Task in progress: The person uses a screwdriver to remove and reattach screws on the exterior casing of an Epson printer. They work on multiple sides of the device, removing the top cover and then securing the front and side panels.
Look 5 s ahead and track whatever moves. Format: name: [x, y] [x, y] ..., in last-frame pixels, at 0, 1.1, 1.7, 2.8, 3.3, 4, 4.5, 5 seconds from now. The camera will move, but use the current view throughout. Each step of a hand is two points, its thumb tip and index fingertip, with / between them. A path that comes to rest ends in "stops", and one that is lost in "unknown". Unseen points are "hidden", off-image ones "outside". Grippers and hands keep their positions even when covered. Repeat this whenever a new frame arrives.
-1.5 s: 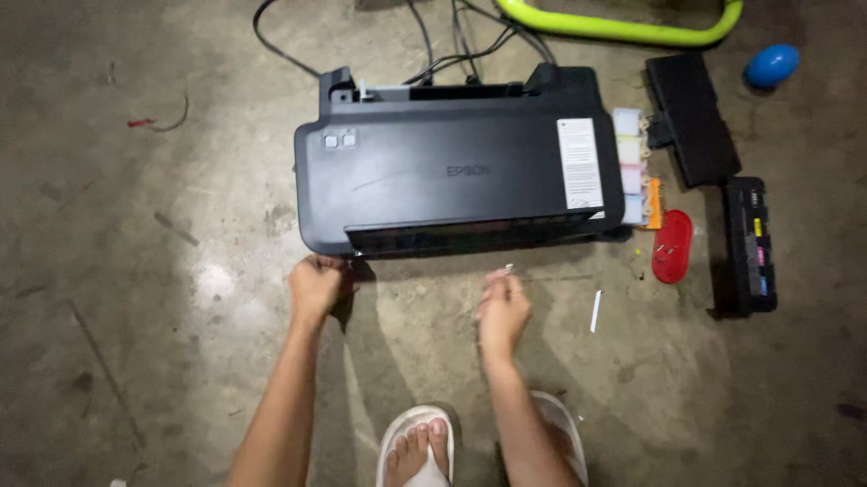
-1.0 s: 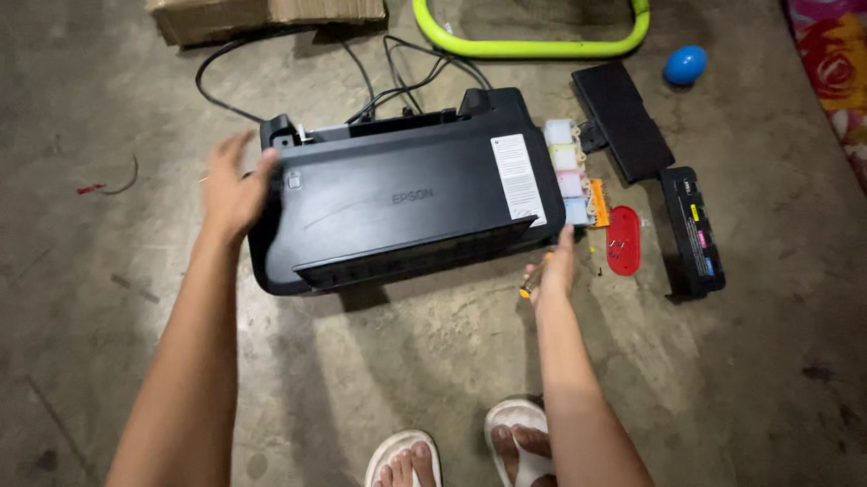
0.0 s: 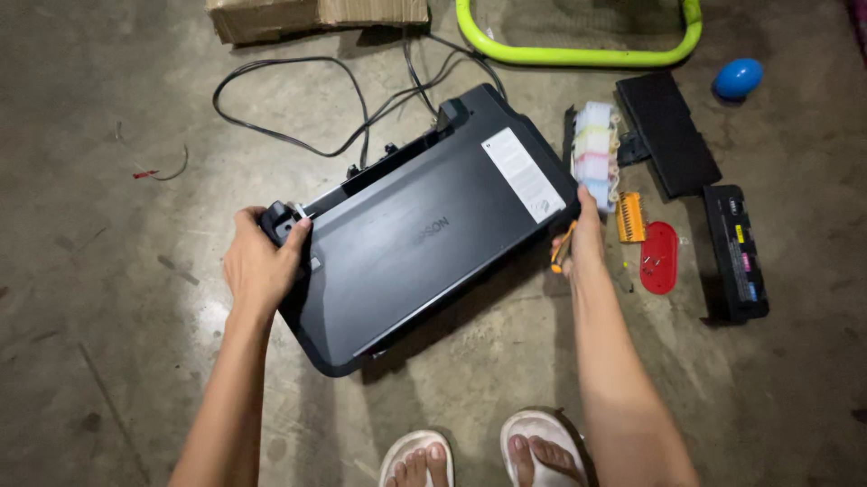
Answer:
black Epson printer: [420, 227] [446, 223] [456, 277] [433, 302] [461, 272] [508, 248] [490, 253] [480, 254]
orange and black screwdriver: [562, 249] [574, 128] hidden [425, 466] [460, 436] [433, 401] [386, 386] [401, 376]
translucent ink tank unit: [595, 156] [608, 89] [619, 154] [522, 226] hidden hidden hidden hidden
left hand: [305, 221]/[258, 213] [336, 287]/[310, 296] [345, 372]/[334, 316] [379, 429]/[346, 388] [439, 424]/[399, 394] [412, 418]/[413, 397] [383, 387]/[387, 383] [393, 368]/[400, 370]
right hand: [585, 187]/[567, 208] [562, 106]/[555, 114] [617, 148]/[590, 141] [419, 458]/[409, 449] [464, 407]/[455, 410] [452, 389]/[443, 376] [491, 392]/[455, 372] [485, 386]/[446, 372]

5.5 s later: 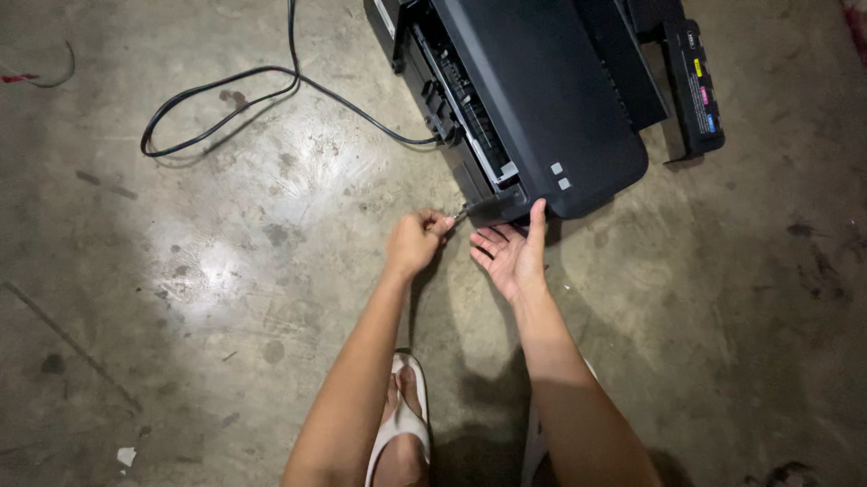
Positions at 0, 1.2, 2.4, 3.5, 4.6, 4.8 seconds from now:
black Epson printer: [522, 81] [520, 86] [524, 95] [513, 77] [485, 85] [489, 86]
orange and black screwdriver: [447, 225] [449, 221] [449, 219] [443, 228] [425, 226] [426, 227]
left hand: [452, 220]/[445, 227] [453, 210]/[445, 220] [454, 215]/[452, 218] [448, 227]/[443, 228] [429, 230]/[429, 210] [432, 223]/[427, 216]
right hand: [545, 207]/[484, 220] [543, 201]/[481, 216] [537, 207]/[487, 224] [492, 213]/[471, 177] [474, 202]/[453, 162] [472, 200]/[451, 160]

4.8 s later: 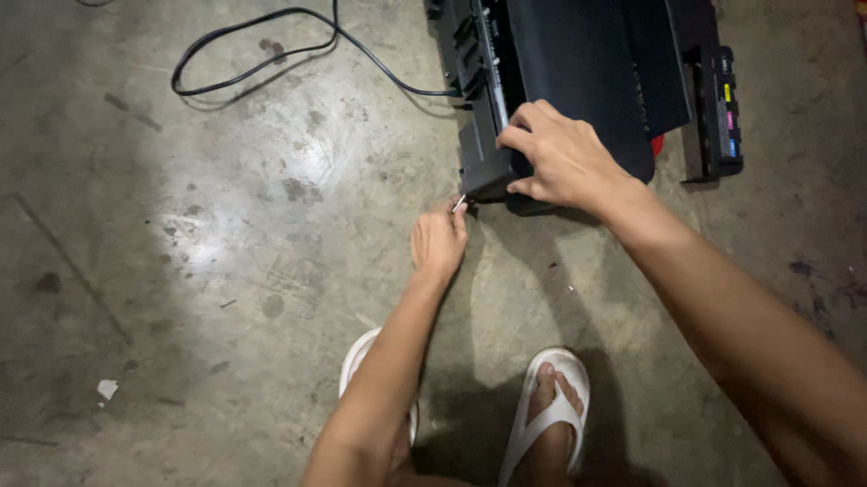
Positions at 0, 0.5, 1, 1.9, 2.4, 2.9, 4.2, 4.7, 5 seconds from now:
orange and black screwdriver: [455, 210] [459, 202] [435, 200] [461, 195] [458, 194] [460, 193] [465, 194] [473, 191] [473, 189]
left hand: [463, 208]/[458, 200] [463, 203]/[464, 198] [439, 195]/[442, 195] [464, 189]/[465, 189] [459, 189]/[464, 194] [460, 184]/[468, 195] [464, 194]/[470, 193] [474, 187]/[477, 189] [474, 183]/[478, 186]
right hand: [514, 191]/[504, 145] [511, 187]/[501, 144] [479, 172]/[474, 124] [472, 170]/[468, 123] [474, 171]/[469, 122] [469, 170]/[464, 121] [572, 208]/[529, 196] [547, 207]/[544, 201] [533, 203]/[540, 200]

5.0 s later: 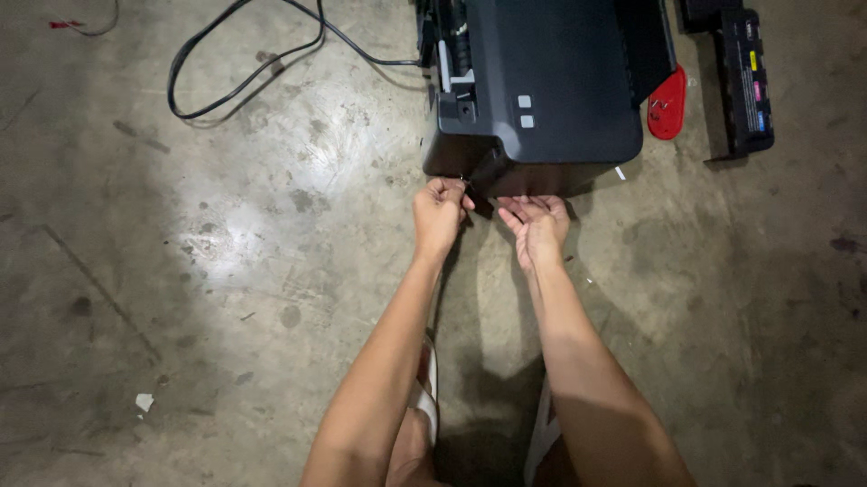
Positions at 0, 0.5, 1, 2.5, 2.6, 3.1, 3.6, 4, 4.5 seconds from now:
black Epson printer: [539, 76] [548, 71] [550, 71] [546, 77] [547, 78] [540, 76] [535, 73] [532, 73] [519, 75]
orange and black screwdriver: [459, 191] [466, 192] [467, 195] [442, 204] [443, 205] [487, 236] [491, 231] [493, 211] [505, 207]
left hand: [459, 185]/[465, 187] [469, 187]/[472, 181] [470, 193]/[470, 187] [470, 194]/[470, 188] [469, 193]/[468, 187] [485, 209]/[492, 207] [488, 203]/[495, 203] [493, 202]/[498, 206] [504, 203]/[509, 212]

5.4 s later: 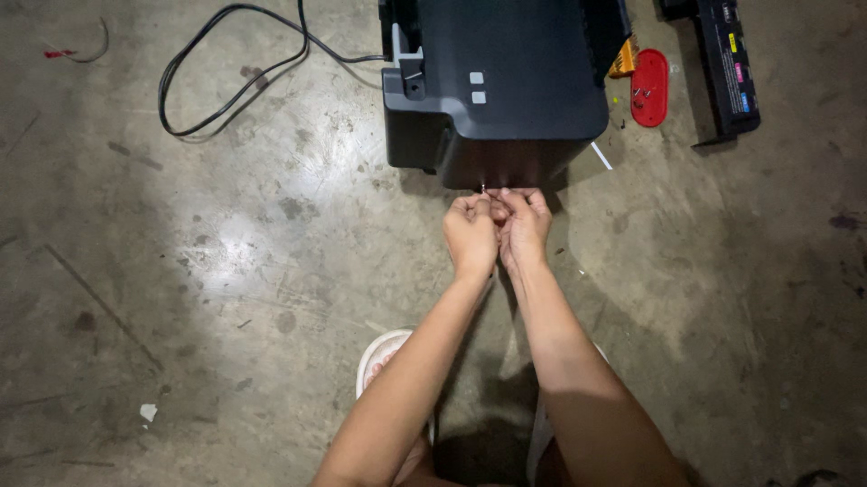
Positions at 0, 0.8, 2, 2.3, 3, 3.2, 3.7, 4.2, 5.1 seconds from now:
black Epson printer: [501, 68] [498, 68] [488, 73] [476, 74] [482, 75] [487, 73] [491, 67] [509, 57] [506, 55]
orange and black screwdriver: [484, 198] [485, 201] [480, 230] [472, 255] [500, 246] [492, 249] [487, 216] [503, 213] [501, 205]
left hand: [484, 196]/[489, 202] [487, 194]/[492, 202] [477, 205]/[477, 209] [458, 215]/[466, 212] [416, 188]/[426, 195] [423, 188]/[431, 190] [428, 168]/[443, 170] [439, 158]/[456, 166] [438, 157]/[457, 164]
right hand: [505, 191]/[512, 191] [499, 193]/[508, 194] [479, 230]/[472, 233] [475, 253]/[470, 246] [514, 214]/[501, 215] [502, 219]/[490, 214] [481, 216]/[484, 200] [494, 213]/[504, 189] [493, 203]/[504, 180]

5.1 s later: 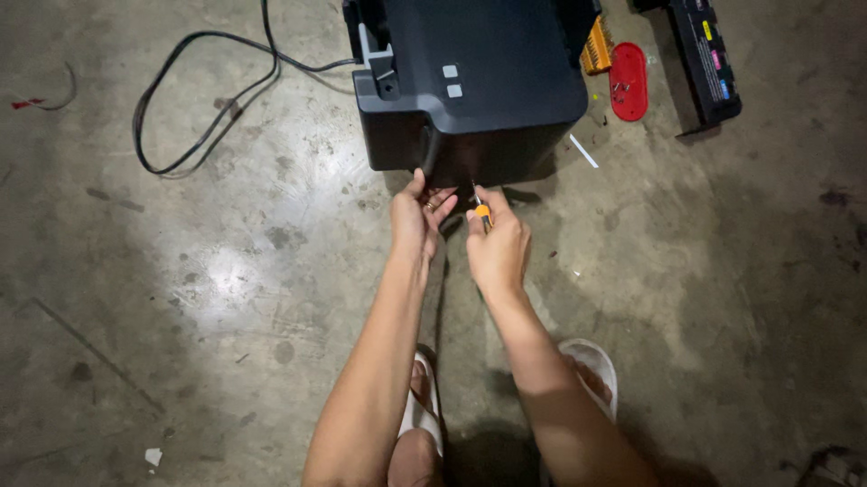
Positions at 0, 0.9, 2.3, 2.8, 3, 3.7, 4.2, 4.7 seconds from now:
black Epson printer: [474, 65] [483, 59] [484, 58] [479, 54] [490, 56] [492, 61] [489, 61] [481, 61]
left hand: [418, 169]/[437, 174] [429, 175]/[444, 162] [427, 173]/[443, 163] [414, 167]/[400, 153] [413, 162]/[407, 157] [428, 162]/[411, 160] [423, 160]/[406, 163] [415, 158]/[400, 162]
right hand: [474, 211]/[483, 187] [467, 213]/[474, 182] [455, 200]/[462, 179] [461, 203]/[470, 179] [461, 208]/[468, 182] [471, 206]/[480, 181] [467, 206]/[475, 181] [463, 204]/[467, 187]

